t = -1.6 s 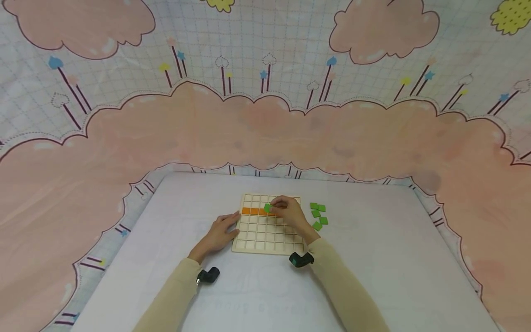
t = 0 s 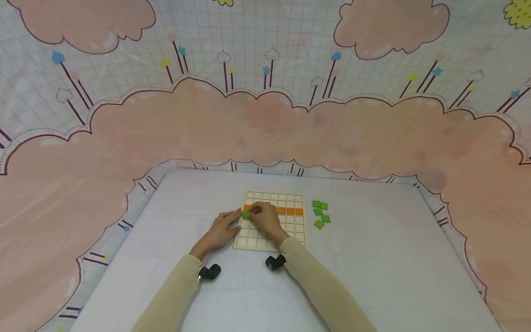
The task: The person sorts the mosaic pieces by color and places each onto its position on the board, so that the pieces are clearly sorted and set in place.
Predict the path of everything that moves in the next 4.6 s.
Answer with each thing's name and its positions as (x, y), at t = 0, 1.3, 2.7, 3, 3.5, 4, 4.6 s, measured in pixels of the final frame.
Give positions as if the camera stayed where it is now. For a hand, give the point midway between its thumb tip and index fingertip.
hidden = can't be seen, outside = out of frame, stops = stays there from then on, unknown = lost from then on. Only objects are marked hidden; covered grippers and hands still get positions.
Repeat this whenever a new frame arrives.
right hand: (242, 213) (248, 209) (287, 211) (298, 215) (317, 216) (325, 217) (323, 218)

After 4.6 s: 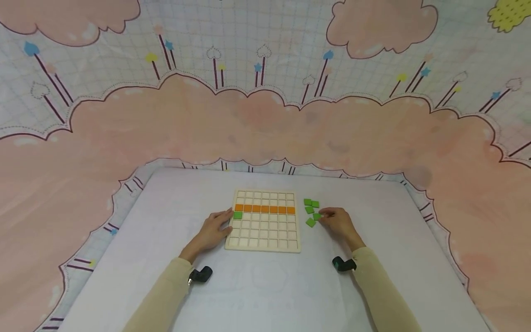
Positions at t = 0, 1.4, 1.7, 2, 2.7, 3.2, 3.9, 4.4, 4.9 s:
green square mosaic piece: (317, 217) (310, 211) (303, 210) (296, 209) (278, 213) (265, 216) (253, 215) (248, 216) (247, 215)
right hand: (314, 217) (308, 211) (300, 211) (293, 208) (275, 212) (263, 215) (251, 214) (245, 214) (244, 214)

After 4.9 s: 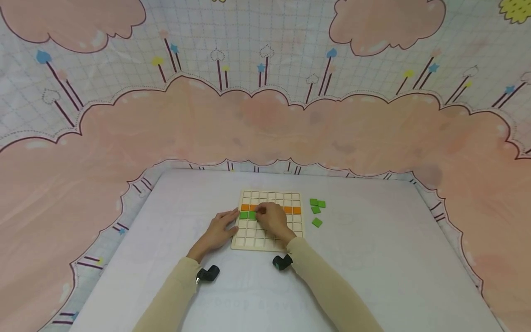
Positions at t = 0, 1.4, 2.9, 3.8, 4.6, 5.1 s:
right hand: (250, 213) (255, 212) (304, 205) (318, 203) stops

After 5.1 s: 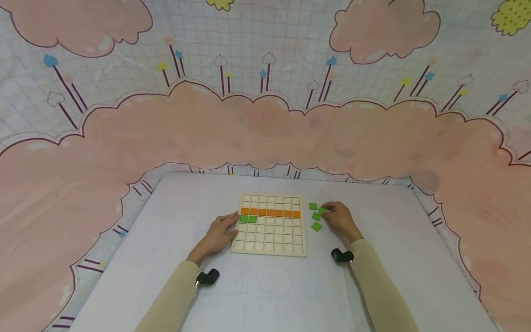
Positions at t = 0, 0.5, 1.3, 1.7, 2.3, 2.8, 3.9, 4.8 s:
green square mosaic piece: (322, 211) (323, 211) (321, 208) (314, 206) (302, 210) (288, 213) (263, 223) (262, 219)
right hand: (316, 211) (319, 210) (317, 206) (311, 205) (297, 207) (284, 211) (260, 222) (258, 218)

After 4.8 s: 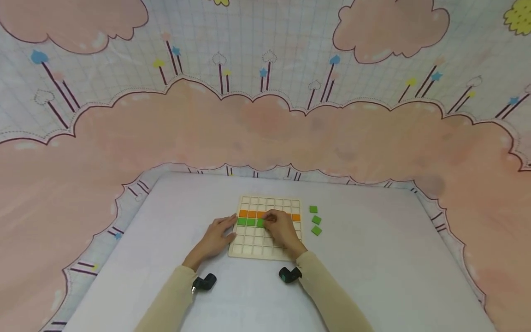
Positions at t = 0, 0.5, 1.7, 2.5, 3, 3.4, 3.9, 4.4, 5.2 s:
right hand: (257, 221) (257, 220) (267, 217) (288, 219) (304, 224) (312, 223) stops

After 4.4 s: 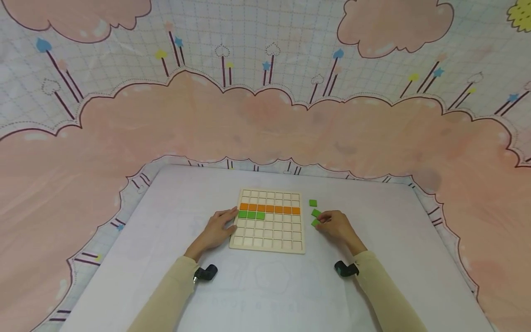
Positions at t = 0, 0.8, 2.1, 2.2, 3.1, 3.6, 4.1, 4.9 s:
green square mosaic piece: (315, 223) (314, 221) (286, 215) (282, 216) (270, 216) stops
right hand: (311, 223) (310, 220) (280, 213) (278, 214) (267, 214) (265, 214) (266, 214) (272, 208)

